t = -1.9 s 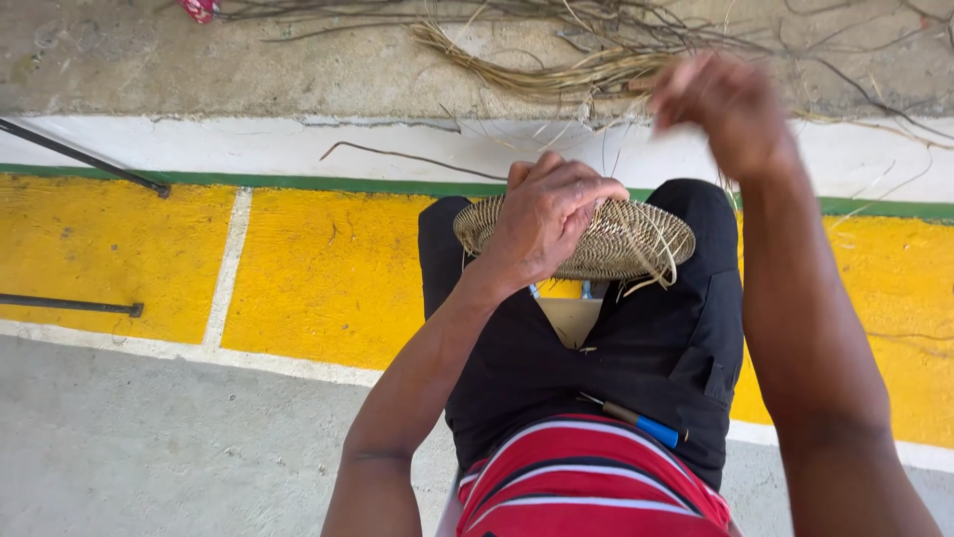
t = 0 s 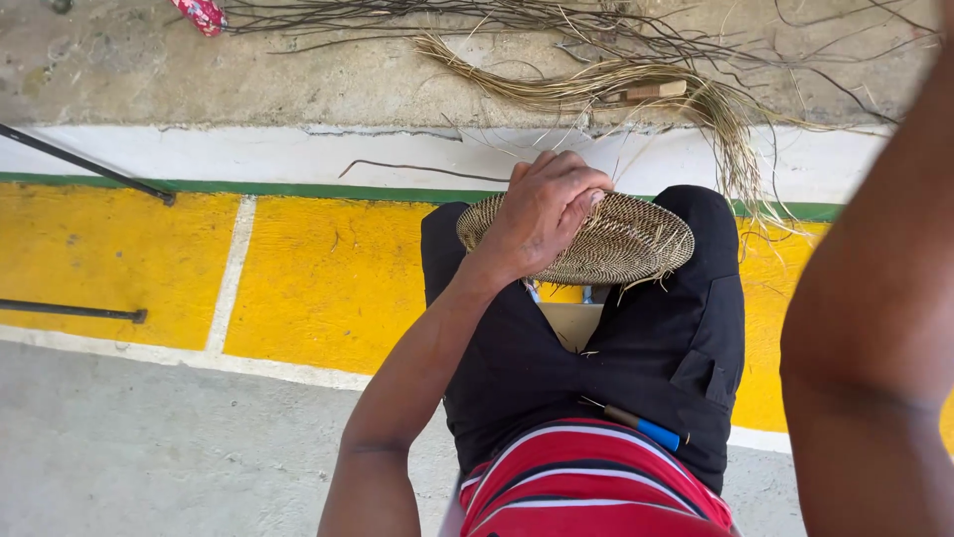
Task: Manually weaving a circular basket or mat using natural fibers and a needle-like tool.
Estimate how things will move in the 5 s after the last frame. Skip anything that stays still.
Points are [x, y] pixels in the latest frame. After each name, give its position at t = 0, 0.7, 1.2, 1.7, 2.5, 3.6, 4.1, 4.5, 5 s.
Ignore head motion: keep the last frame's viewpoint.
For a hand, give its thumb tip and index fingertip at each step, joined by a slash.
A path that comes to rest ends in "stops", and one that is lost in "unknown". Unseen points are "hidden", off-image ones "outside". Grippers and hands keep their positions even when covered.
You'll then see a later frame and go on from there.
thin pale weaving strand: hidden [652, 200] [645, 201] [629, 197] [694, 346] [624, 163] [613, 149] [621, 167] [633, 197]
left hand: [598, 195]/[610, 188] [590, 194]/[611, 183] [584, 198]/[610, 184] [598, 208]/[611, 183] [588, 221]/[620, 201] [601, 206]/[626, 194] [598, 205]/[620, 195] [593, 196]/[607, 185] [587, 198]/[605, 187]

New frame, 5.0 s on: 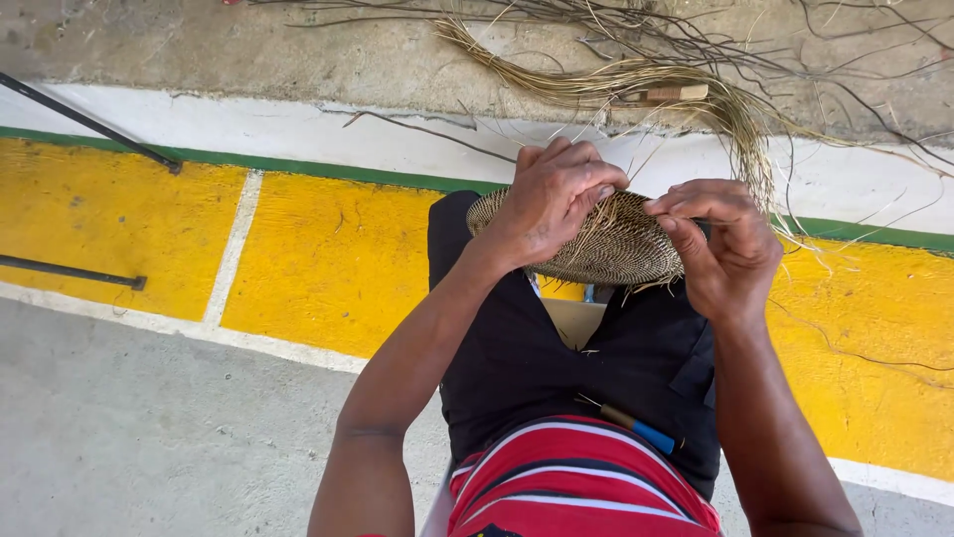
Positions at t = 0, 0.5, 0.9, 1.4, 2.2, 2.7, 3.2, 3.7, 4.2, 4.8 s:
round woven fiber basket: [584, 236] [582, 238] [582, 239] [578, 239] [586, 255] [587, 262] [587, 268] [581, 275] [582, 271] [578, 240]
thin pale weaving strand: [650, 198] [648, 203] [656, 208] [622, 195] [668, 244] [667, 281] [657, 294] [658, 301] [665, 285] [685, 202]
left hand: [603, 197]/[622, 187] [607, 196]/[624, 185] [607, 196]/[623, 186] [599, 203]/[622, 188] [600, 255]/[638, 230] [584, 270]/[572, 251] [591, 312]/[583, 296] [597, 305]/[558, 298] [610, 288]/[566, 288] [616, 216]/[621, 200]
right hand: [665, 216]/[686, 212] [651, 208]/[668, 207] [650, 210]/[672, 209] [630, 214]/[629, 201] [696, 182]/[693, 181] [634, 282]/[654, 272] [628, 291]/[653, 287] [630, 307]/[639, 291] [634, 291]/[645, 278] [659, 192]/[666, 181]

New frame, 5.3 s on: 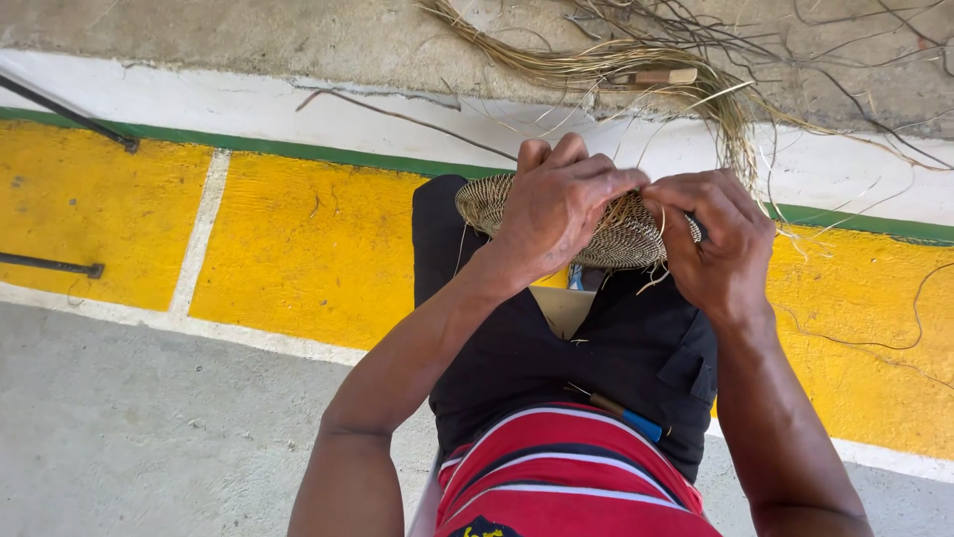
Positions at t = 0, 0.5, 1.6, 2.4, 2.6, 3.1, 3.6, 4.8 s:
thin pale weaving strand: [660, 216] [663, 216] hidden [651, 197] [650, 197] [637, 195] [633, 194] [673, 197]
left hand: [615, 197]/[646, 172] [614, 192]/[651, 178] [614, 174]/[634, 169] [621, 201]/[635, 179] [621, 201]/[635, 178] [619, 199]/[635, 175] [611, 196]/[638, 175] [605, 198]/[634, 183]
right hand: [662, 194]/[660, 192] [649, 154]/[637, 147] unknown

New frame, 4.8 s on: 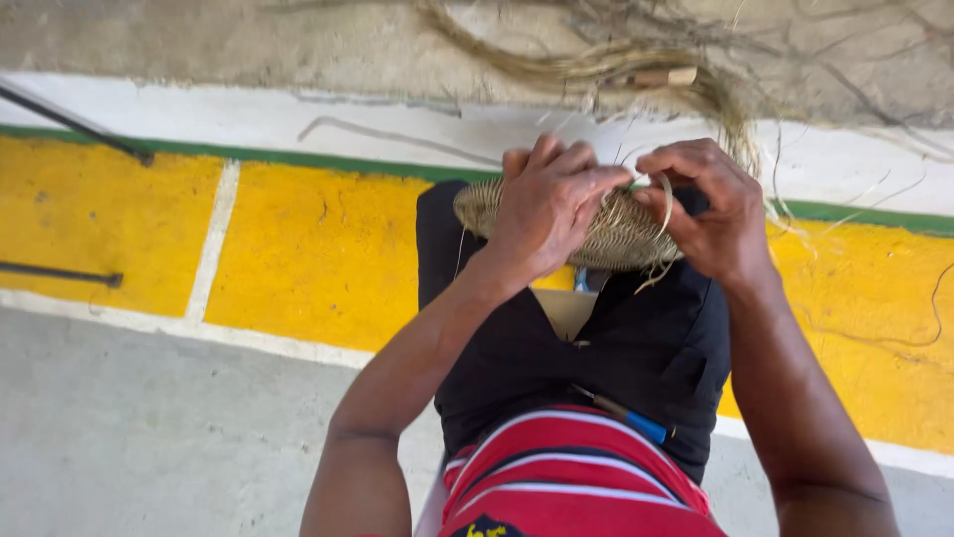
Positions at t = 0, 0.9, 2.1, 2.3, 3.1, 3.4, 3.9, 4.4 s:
thin pale weaving strand: [666, 201] [652, 222] [627, 142] [648, 148] [634, 177] [632, 182] [668, 303] [632, 220]
left hand: [598, 203]/[627, 188] [604, 213]/[637, 198] [613, 201]/[635, 189] [610, 190]/[624, 169] [590, 190]/[619, 173] [592, 192]/[619, 173] [599, 196]/[630, 180] [604, 195]/[629, 183]
right hand: [650, 181]/[657, 162] [646, 166]/[638, 152] outside/[688, 16] outside [637, 205]/[650, 201] [630, 204]/[643, 201] [629, 175]/[620, 159] [651, 145]/[644, 134]

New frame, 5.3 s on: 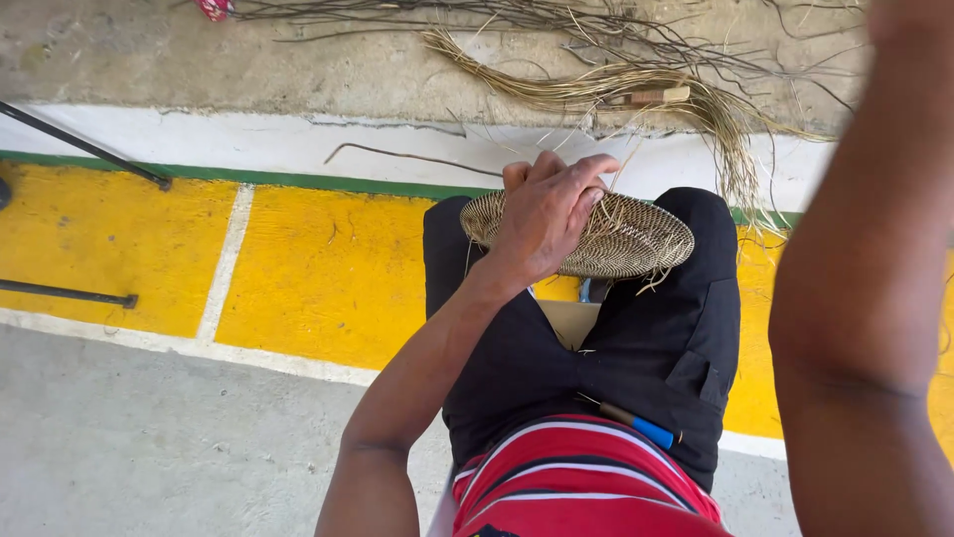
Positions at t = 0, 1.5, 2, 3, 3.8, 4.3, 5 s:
thin pale weaving strand: hidden [625, 198] [665, 255] [624, 167] [610, 159] [618, 164] [631, 172]
left hand: [600, 200]/[615, 170] [595, 207]/[616, 186] [593, 209]/[614, 187] [602, 226]/[625, 213] [600, 210]/[619, 198] [592, 204]/[610, 191] [590, 202]/[610, 181]

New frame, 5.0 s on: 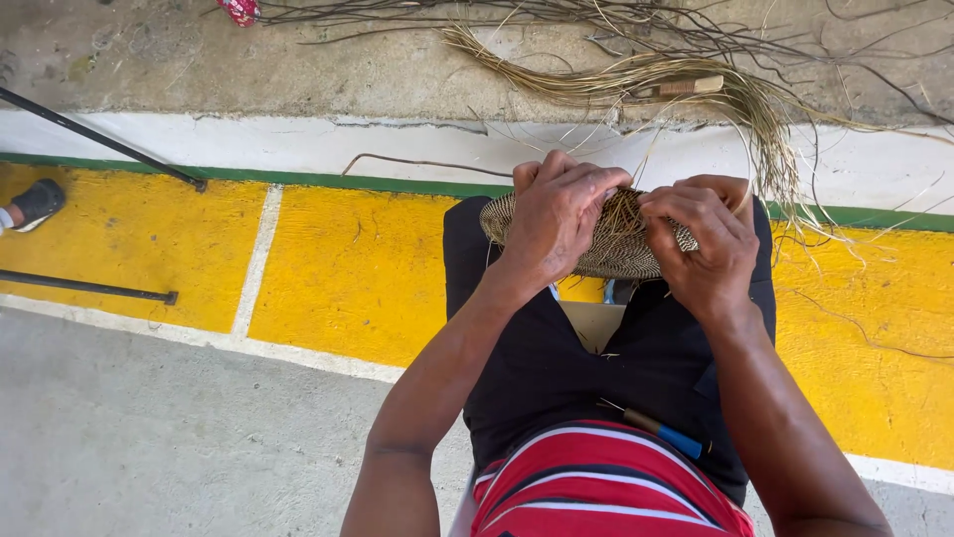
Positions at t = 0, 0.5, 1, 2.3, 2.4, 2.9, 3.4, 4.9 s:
round woven fiber basket: [595, 234] [592, 236] [608, 239] [629, 241] [633, 237] [633, 268] [609, 272] [615, 248]
thin pale weaving strand: [648, 164] [727, 220] [658, 260] [644, 161] [648, 146] [660, 212] [667, 193] [647, 183]
left hand: [606, 196]/[627, 174] [607, 200]/[628, 180] [609, 210]/[637, 196] [599, 212]/[601, 193] [595, 221]/[595, 200] [604, 287]/[612, 266] [606, 300]/[608, 278] [627, 233]/[621, 212]
right hand: [648, 212]/[650, 207] [638, 210]/[638, 195] [654, 119]/[646, 126] [707, 99]/[695, 106] [743, 155]/[727, 158] [748, 293]/[747, 276] [665, 304]/[660, 284] [679, 237]/[693, 205]

